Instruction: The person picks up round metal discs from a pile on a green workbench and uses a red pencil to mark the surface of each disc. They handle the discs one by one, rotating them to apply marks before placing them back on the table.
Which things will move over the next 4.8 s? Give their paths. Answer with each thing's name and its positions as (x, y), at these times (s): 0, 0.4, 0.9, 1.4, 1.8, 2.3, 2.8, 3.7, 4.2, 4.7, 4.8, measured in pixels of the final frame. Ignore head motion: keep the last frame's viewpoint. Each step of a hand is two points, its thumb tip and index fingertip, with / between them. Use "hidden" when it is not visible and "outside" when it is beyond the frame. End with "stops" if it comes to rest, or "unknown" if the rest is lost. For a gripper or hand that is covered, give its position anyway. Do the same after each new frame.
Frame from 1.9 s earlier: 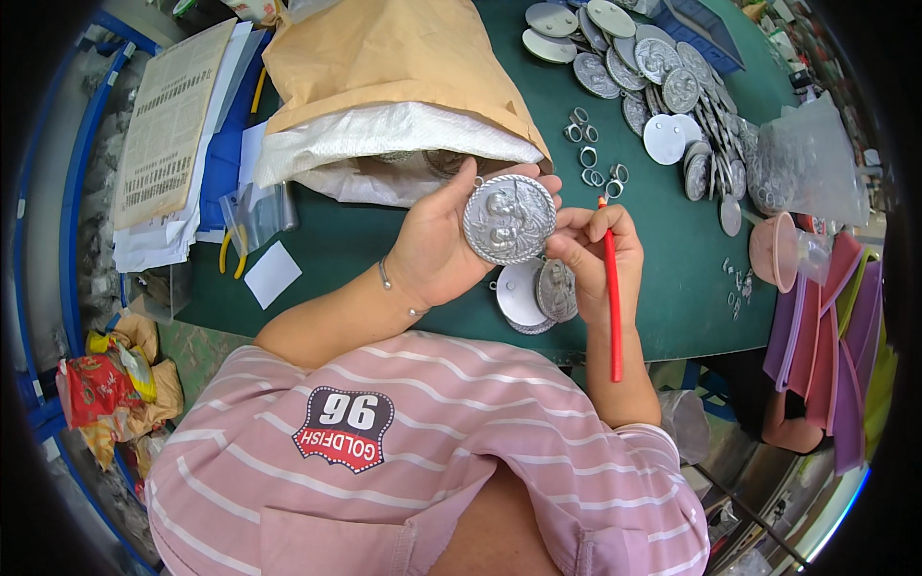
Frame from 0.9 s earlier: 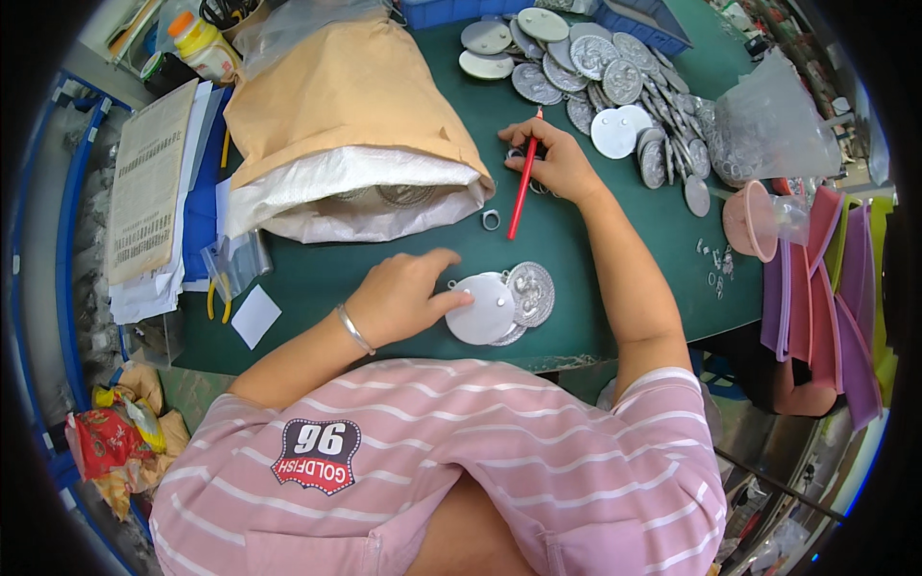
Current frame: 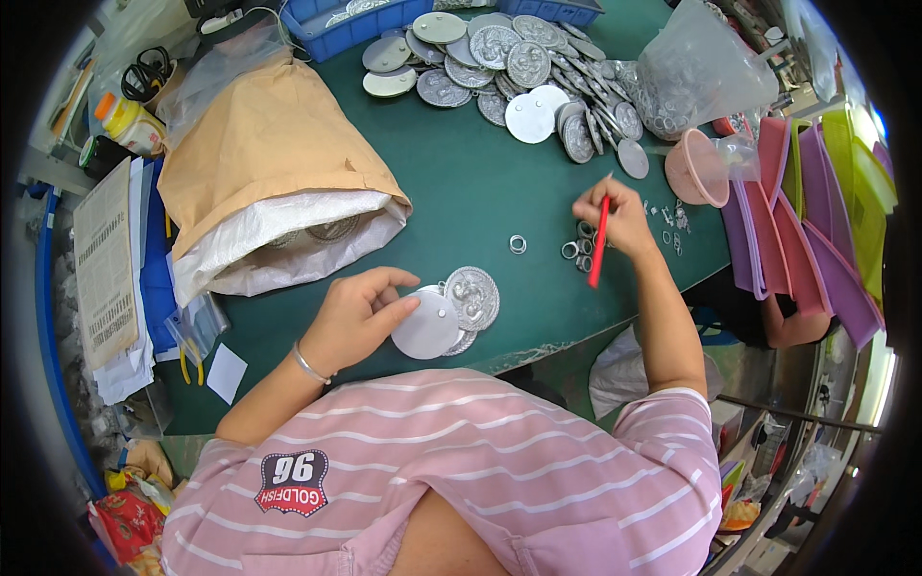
red pencil: (599, 238) (573, 162) (503, 309) (503, 303) (504, 311) (558, 291) (536, 289) (537, 274) (518, 279) (486, 294) (474, 304)
embossed metal disc: (578, 138) (581, 128) (397, 248) (400, 274) (399, 278) (386, 278) (389, 293) (382, 278) (370, 265) (378, 266) (387, 274)
left hand: (415, 305)/(412, 287) (408, 294)/(414, 282) (365, 210)/(429, 207) (357, 230)/(427, 225) (424, 292)/(425, 265) (413, 288)/(412, 262) (413, 296)/(416, 274) (400, 277)/(400, 250) (381, 257)/(388, 230) (405, 276)/(402, 256) (406, 281)/(408, 261)
right hand: (575, 207)/(598, 206) (591, 132)/(602, 131) (458, 254)/(489, 256) (456, 245)/(488, 245) (455, 260)/(492, 257) (511, 241)/(481, 232) (457, 263)/(462, 279) (470, 231)/(461, 236) (444, 239)/(444, 226) (423, 273)/(434, 245) (421, 276)/(424, 251)

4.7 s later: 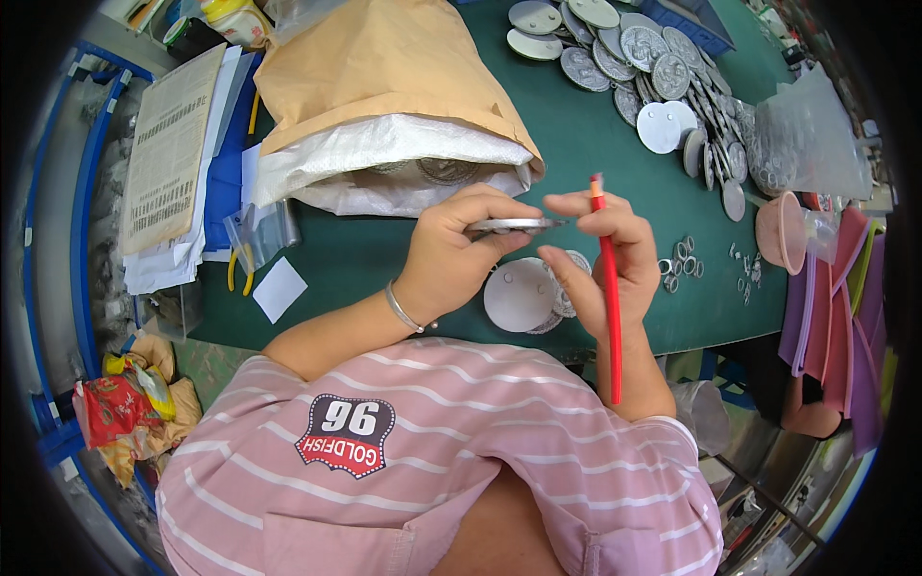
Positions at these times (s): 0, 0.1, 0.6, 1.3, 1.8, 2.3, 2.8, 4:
red pencil: (611, 288) (594, 294) (629, 285) (639, 273) (644, 272) (650, 268) (649, 259) (627, 291)
embossed metal disc: (511, 225) (520, 237) (534, 231) (545, 228) (548, 226) (557, 227) (544, 232) (525, 233)
left hand: (525, 243)/(530, 222) (521, 248)/(533, 228) (515, 244)/(515, 222) (515, 248)/(514, 222) (530, 249)/(527, 220) (513, 239)/(518, 219) (480, 174)/(512, 189) (482, 177)/(543, 203)
right hand: (549, 246)/(578, 223) (544, 248)/(565, 225) (560, 246)/(594, 225) (567, 247)/(603, 228) (578, 238)/(615, 223) (584, 241)/(623, 218) (582, 227)/(616, 202) (562, 237)/(598, 229)

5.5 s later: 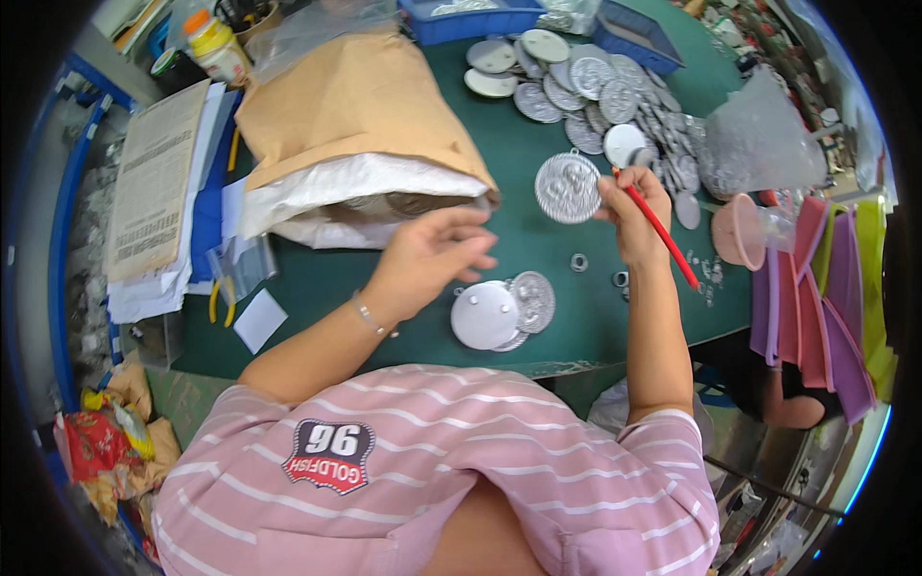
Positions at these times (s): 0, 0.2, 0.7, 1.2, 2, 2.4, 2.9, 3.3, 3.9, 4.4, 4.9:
red pencil: (658, 229) (603, 298) (577, 318) (602, 297) (588, 305) (606, 290) (601, 278) (584, 296) (602, 311) (595, 308) (593, 287)
embossed metal disc: (569, 187) (491, 258) (499, 262) (482, 251) (485, 256) (506, 246) (512, 245) (496, 252) (479, 248) (484, 257) (493, 231)
left hand: (480, 245)/(483, 219) (494, 267)/(495, 230) (481, 252)/(495, 236) (475, 258)/(470, 230) (491, 277)/(480, 243) (493, 283)/(490, 236) (479, 270)/(489, 247) (479, 274)/(486, 250) (471, 272)/(481, 252) (473, 281)/(483, 262) (455, 242)/(462, 204)
right hand: (604, 182)/(619, 182) (544, 246)/(570, 240) (525, 268)/(554, 272) (536, 254)/(572, 234) (528, 263)/(565, 251) (550, 252)/(581, 237) (539, 251)/(562, 233) (527, 256)/(544, 237) (551, 266)/(555, 277) (547, 259)/(548, 267) (537, 235)/(550, 237)

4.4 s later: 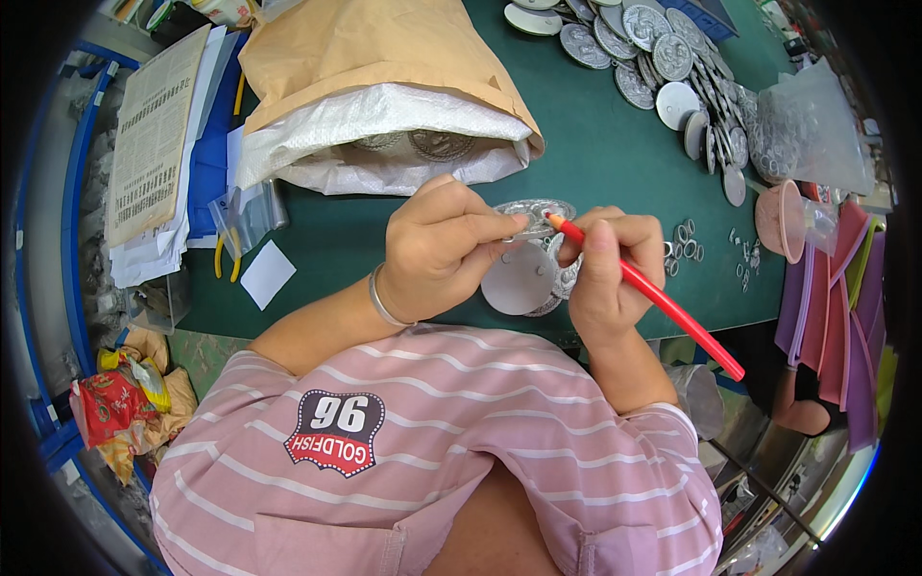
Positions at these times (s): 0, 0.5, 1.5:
red pencil: (648, 289) (644, 261) (677, 160)
embossed metal disc: (530, 219) (542, 187) (698, 131)
left hand: (507, 239)/(523, 220) (490, 193)/(501, 149) (341, 91)/(355, 77)
right hand: (599, 224)/(599, 233) (586, 192)/(600, 197) (684, 144)/(702, 141)

